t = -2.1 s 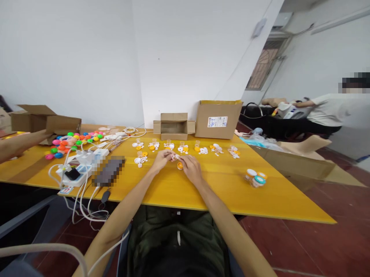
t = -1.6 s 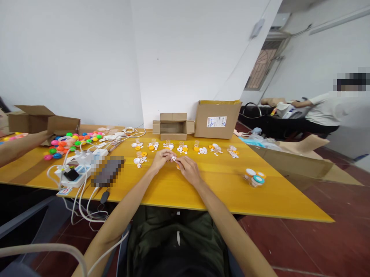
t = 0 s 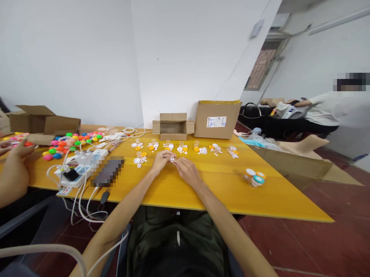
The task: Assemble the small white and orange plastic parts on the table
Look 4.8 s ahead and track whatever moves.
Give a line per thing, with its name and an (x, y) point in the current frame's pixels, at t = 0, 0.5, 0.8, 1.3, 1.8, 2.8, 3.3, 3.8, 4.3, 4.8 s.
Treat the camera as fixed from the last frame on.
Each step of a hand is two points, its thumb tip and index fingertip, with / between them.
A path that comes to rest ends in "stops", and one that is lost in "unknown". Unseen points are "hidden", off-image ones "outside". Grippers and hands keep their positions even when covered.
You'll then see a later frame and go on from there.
right hand: (174, 163)/(170, 165) (175, 163)/(170, 164) (175, 163)/(170, 164) (176, 162)/(172, 164) (179, 162)/(173, 164) (178, 162)/(174, 164) (179, 162)/(174, 163) (177, 162)/(173, 161) (178, 162)/(174, 157) (178, 162)/(173, 157)

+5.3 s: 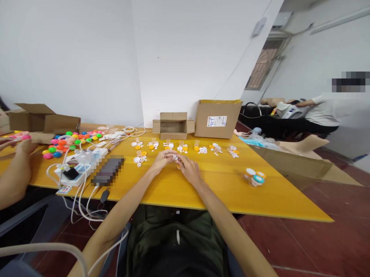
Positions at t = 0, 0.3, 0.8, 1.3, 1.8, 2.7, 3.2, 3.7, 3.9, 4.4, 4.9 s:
small white plastic gear assembly: (176, 158) (176, 158) (175, 158) (174, 158) (174, 158) (168, 152) (168, 153) (168, 153) (169, 153) (170, 156) (174, 160)
left hand: (177, 160)/(176, 154) (177, 160)/(176, 154) (179, 159)/(176, 155) (178, 158)/(176, 155) (178, 158)/(176, 155) (173, 152)/(170, 150) (172, 152)/(170, 151) (173, 153)/(171, 151) (174, 154)/(171, 151) (176, 156)/(173, 155) (179, 163)/(176, 161)
right hand: (178, 162)/(173, 157) (178, 161)/(173, 157) (177, 162)/(172, 158) (177, 162)/(172, 158) (176, 161)/(173, 158) (187, 159)/(183, 160) (184, 161)/(181, 159) stops

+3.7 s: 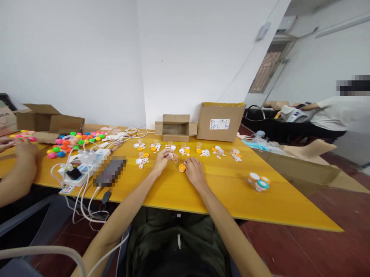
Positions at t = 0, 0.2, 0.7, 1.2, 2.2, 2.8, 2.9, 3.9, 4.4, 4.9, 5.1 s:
small white plastic gear assembly: (171, 155) (171, 155) (173, 158) (176, 162) (176, 161) (178, 161) stops
left hand: (176, 155)/(173, 153) (176, 156)/(173, 153) (178, 158)/(175, 157) (181, 165)/(178, 163) (181, 162)/(178, 160) (183, 165)/(183, 160) stops

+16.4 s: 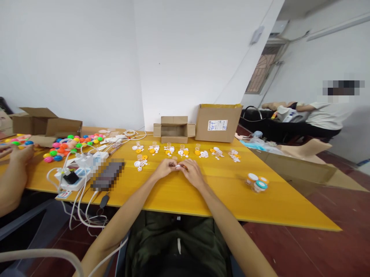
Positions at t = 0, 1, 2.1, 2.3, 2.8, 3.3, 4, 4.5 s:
small white plastic gear assembly: (177, 166) (178, 167) (178, 166) (179, 165) (180, 163) (180, 163) (194, 158) (185, 161)
left hand: (184, 169)/(177, 171) (175, 168)/(177, 171) (175, 168)/(178, 170) (177, 168)/(178, 170) (179, 166)/(179, 167) (182, 164)/(180, 167) (180, 167)/(183, 163) (181, 171)/(181, 164)
right hand: (176, 166)/(175, 169) (178, 167)/(176, 169) (178, 166)/(176, 169) (178, 166)/(176, 168) (180, 163)/(177, 164) (181, 163)/(179, 166) (190, 157)/(189, 159) (183, 161)/(185, 163)

